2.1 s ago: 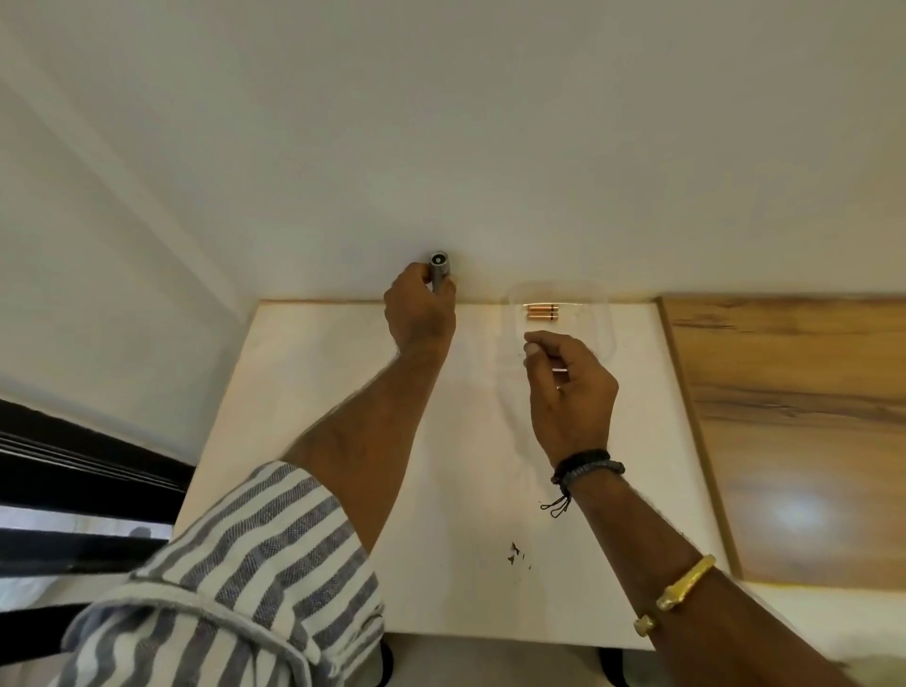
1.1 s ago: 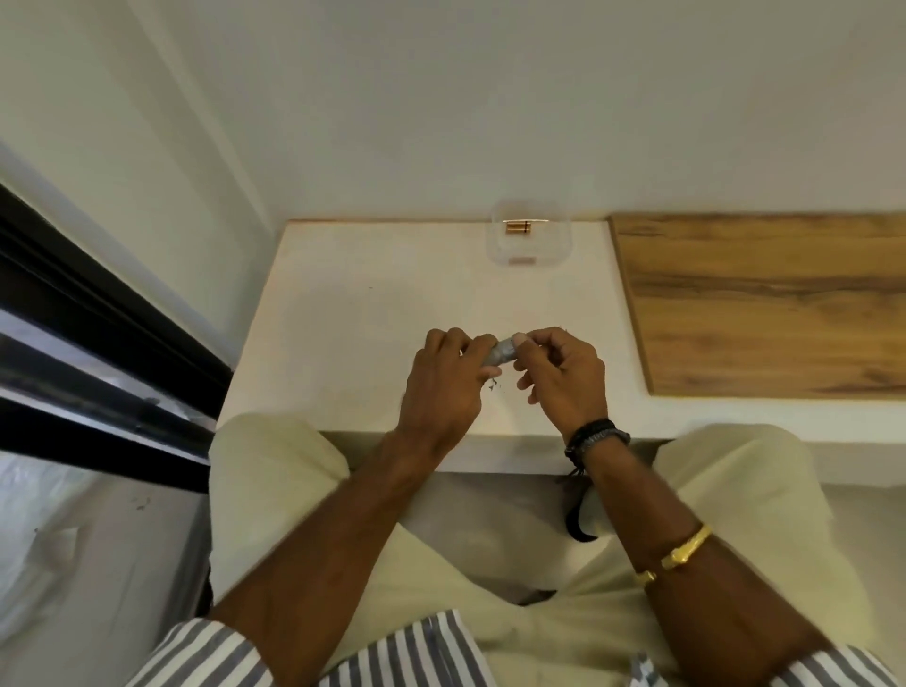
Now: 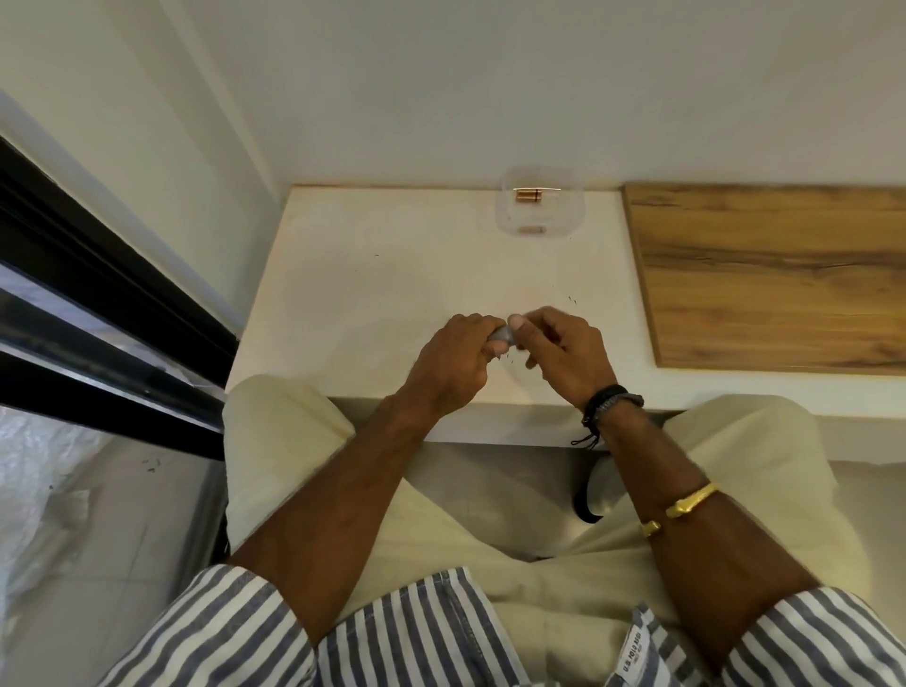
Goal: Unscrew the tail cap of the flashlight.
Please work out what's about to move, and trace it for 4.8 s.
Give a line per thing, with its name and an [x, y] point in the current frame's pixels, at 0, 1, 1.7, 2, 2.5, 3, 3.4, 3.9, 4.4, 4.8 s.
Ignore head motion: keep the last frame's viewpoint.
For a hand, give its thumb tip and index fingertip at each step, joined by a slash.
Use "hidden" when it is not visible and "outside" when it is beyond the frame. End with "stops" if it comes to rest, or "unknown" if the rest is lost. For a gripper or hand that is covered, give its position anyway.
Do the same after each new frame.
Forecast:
grey metal flashlight body: [487, 337] [492, 341] [493, 340] [492, 343] [491, 343] [491, 342] [489, 332] [490, 330] [498, 335] [505, 329]
grey flashlight tail cap: [514, 333] [521, 337] [525, 336] [526, 339] [521, 340] [524, 338] [553, 318] [565, 330] hidden hidden
left hand: [497, 338]/[499, 331] [506, 346]/[501, 335] [504, 346]/[500, 334] [504, 348]/[501, 335] [502, 348]/[499, 335] [501, 348]/[500, 338] [494, 342]/[492, 326] [493, 342]/[494, 325] [492, 339]/[508, 321] [485, 318]/[513, 312]
right hand: [516, 316]/[514, 325] [521, 321]/[523, 326] [526, 337]/[520, 325] [525, 320]/[524, 328] [517, 327]/[518, 312] [526, 352]/[517, 319] [554, 320]/[552, 303] [562, 328]/[568, 325] [553, 321]/[541, 315] [531, 335]/[511, 333]

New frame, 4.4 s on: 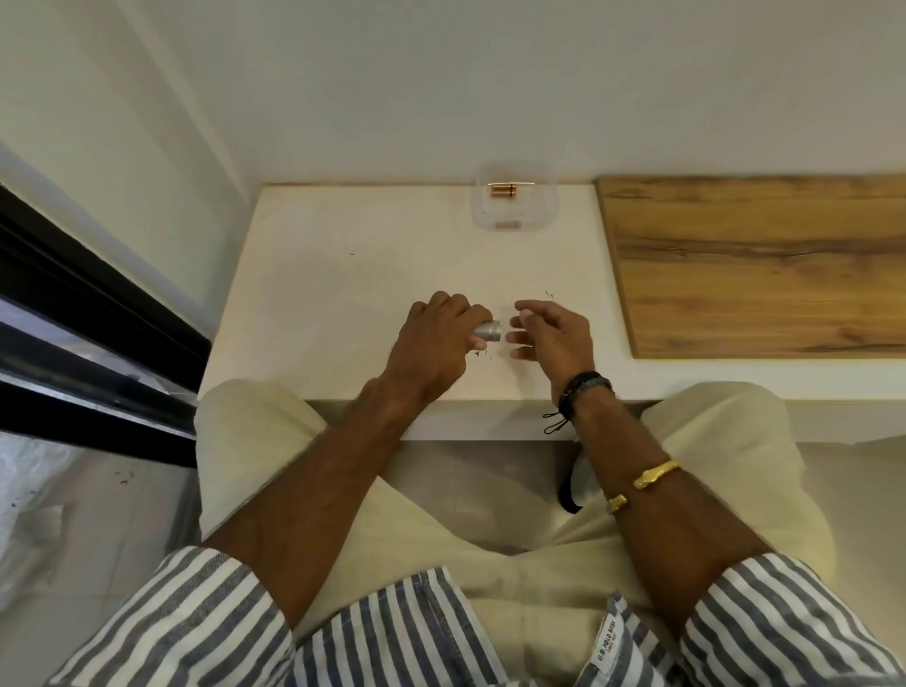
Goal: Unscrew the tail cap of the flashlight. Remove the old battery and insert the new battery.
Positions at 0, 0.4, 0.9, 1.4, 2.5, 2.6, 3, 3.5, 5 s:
grey metal flashlight body: [476, 331] [481, 326] [440, 293] stops
black battery holder: hidden [503, 336] [515, 314] [518, 307] [486, 338] stops
grey and orange battery: hidden hidden [510, 312] [516, 303] hidden hidden hidden [498, 322] [552, 318]
left hand: [470, 336]/[485, 317] [462, 315]/[490, 308] [447, 303]/[439, 285] [445, 303]/[436, 278] [476, 336]/[484, 316] [478, 337]/[485, 316] [479, 335]/[492, 317] [478, 318]/[476, 304] [480, 339]/[487, 317]
right hand: [530, 316]/[518, 310] [508, 331]/[489, 329] [524, 321]/[519, 311] [527, 312]/[523, 306] [494, 338]/[484, 333] [496, 341]/[485, 337] [498, 344]/[488, 337] [495, 328]/[493, 318] [553, 314]/[556, 310]

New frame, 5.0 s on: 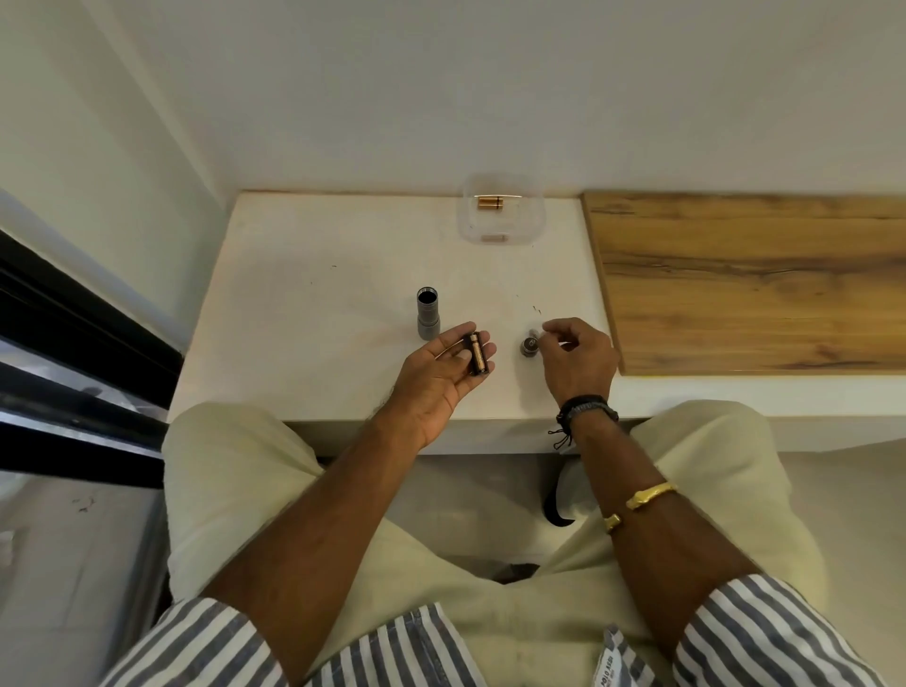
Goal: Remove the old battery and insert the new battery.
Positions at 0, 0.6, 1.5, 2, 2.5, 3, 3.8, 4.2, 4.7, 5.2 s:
black battery holder: [476, 353] [483, 355] [490, 362] [477, 352] [474, 366] [475, 353] [466, 364] [465, 373] [465, 378] [463, 355]
copper-orange battery: [477, 353] [488, 358] [498, 362] [494, 344] [565, 327] [555, 334] hidden hidden hidden hidden
left hand: [470, 358]/[476, 334] [476, 354]/[482, 330] [485, 360]/[493, 335] [471, 352]/[469, 331] [468, 358]/[471, 344] [468, 348]/[478, 329] [460, 351]/[471, 343] [462, 357]/[471, 349] [464, 357]/[473, 353] [457, 347]/[464, 336]
right hand: [543, 331]/[546, 327] [490, 347]/[491, 337] [502, 359]/[501, 339] [504, 334]/[504, 320] [575, 330]/[578, 325] [563, 339]/[563, 338] [483, 369]/[474, 345] [478, 377]/[473, 363] [478, 382]/[470, 368] [494, 353]/[492, 343]

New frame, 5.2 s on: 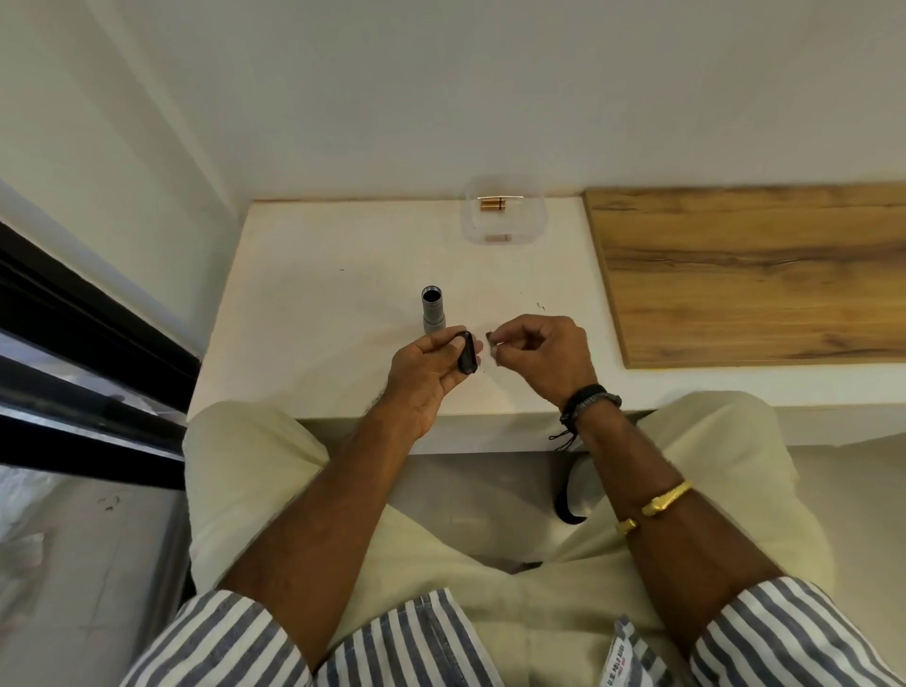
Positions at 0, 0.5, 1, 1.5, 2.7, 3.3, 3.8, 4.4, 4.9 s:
black battery holder: [466, 353] [474, 357] [474, 337] [480, 332] [478, 337] [474, 337] [477, 345] stops
black and copper battery: [493, 343] [569, 325] [567, 327] [555, 334] stops
copper AAA battery: [493, 208] [493, 208] [493, 208] [493, 208] [493, 208] [496, 218] [508, 314] [480, 333] [474, 340]
left hand: [460, 344]/[466, 334] [465, 348]/[476, 337] [466, 331]/[474, 319] [471, 325]/[481, 312] [469, 330]/[477, 320] [466, 330]/[475, 320] [467, 338]/[475, 326] stops
right hand: [496, 350]/[494, 340] [570, 328]/[566, 317] [565, 321]/[564, 311] [508, 212]/[504, 208] [480, 245]/[493, 233] [500, 222]/[504, 216] [512, 323]/[501, 294] [492, 332]/[490, 323] [482, 354]/[479, 347]

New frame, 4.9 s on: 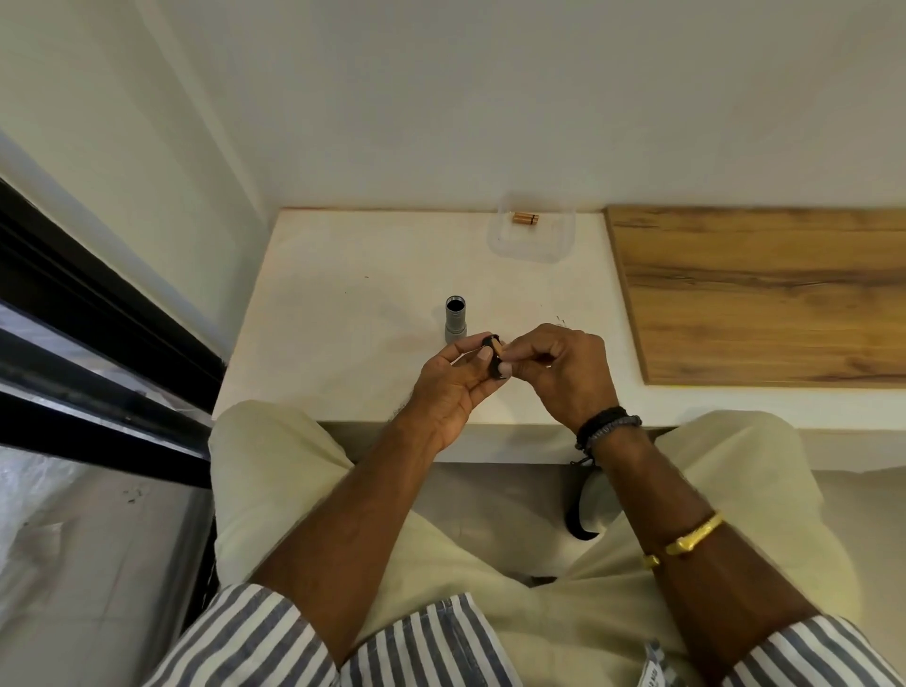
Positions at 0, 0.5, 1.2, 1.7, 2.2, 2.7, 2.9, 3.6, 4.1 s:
copper AAA battery: [524, 221] [524, 221] [524, 221] [527, 223] [527, 248] [526, 345] [520, 352] [514, 360] [507, 351]
left hand: [489, 352]/[494, 340] [494, 349]/[500, 336] [495, 344]/[501, 338] [490, 343]/[501, 332] [495, 346]/[505, 333] [495, 353]/[504, 341] [502, 358]/[510, 346] [507, 358]/[511, 349] [501, 351]/[509, 345]
right hand: [506, 364]/[503, 357] [504, 360]/[506, 352] [533, 219]/[530, 216] [539, 222]/[538, 218] [533, 250]/[530, 248] [533, 340]/[544, 335] [530, 346]/[534, 339] [522, 354]/[518, 342] [537, 333]/[530, 319]

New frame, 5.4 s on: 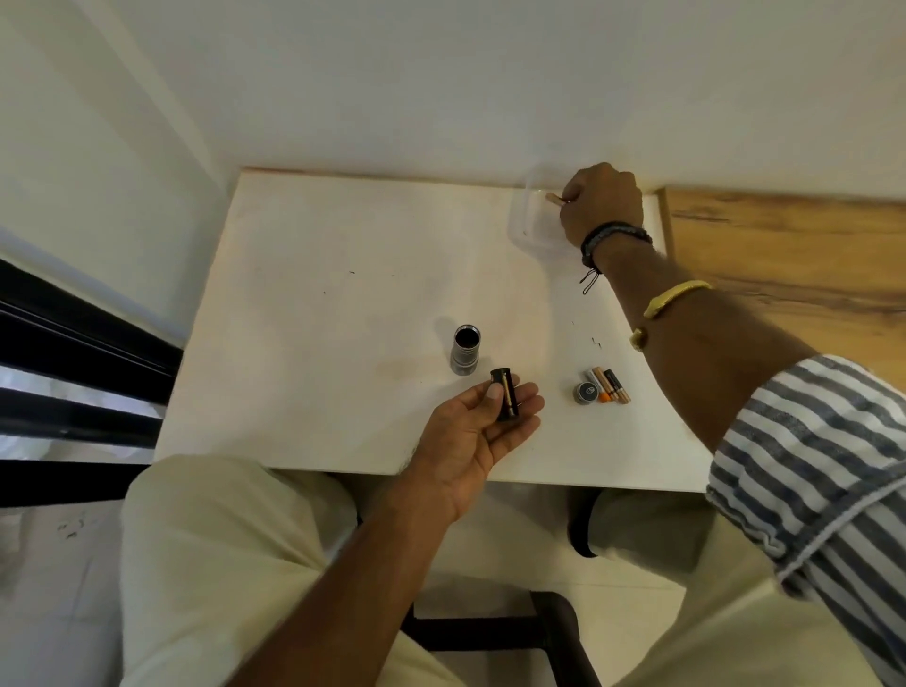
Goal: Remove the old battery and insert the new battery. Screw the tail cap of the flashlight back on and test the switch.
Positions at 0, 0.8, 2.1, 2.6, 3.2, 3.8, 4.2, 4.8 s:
grey metal flashlight body: [466, 348] [466, 348] [466, 348] [462, 339] [485, 360] [489, 386] [494, 394] [502, 396]
black battery holder: [505, 394] [503, 390] [521, 408] [537, 386] [556, 379] [549, 384] [531, 397] hidden
copper AAA battery: [558, 200] [528, 400] [525, 403] hidden hidden hidden hidden hidden
left hand: [499, 390]/[518, 386] [497, 393]/[514, 382] [508, 405]/[525, 392] [470, 353]/[437, 333] [499, 364]/[494, 340] [502, 402]/[499, 373] [514, 411]/[507, 380] [510, 411]/[509, 381]
right hand: [580, 202]/[572, 195] [549, 396]/[545, 382] [523, 411]/[519, 382] [542, 388]/[559, 369] [562, 377]/[565, 346] [571, 388]/[577, 363] [538, 401]/[545, 387] [611, 377]/[609, 363]

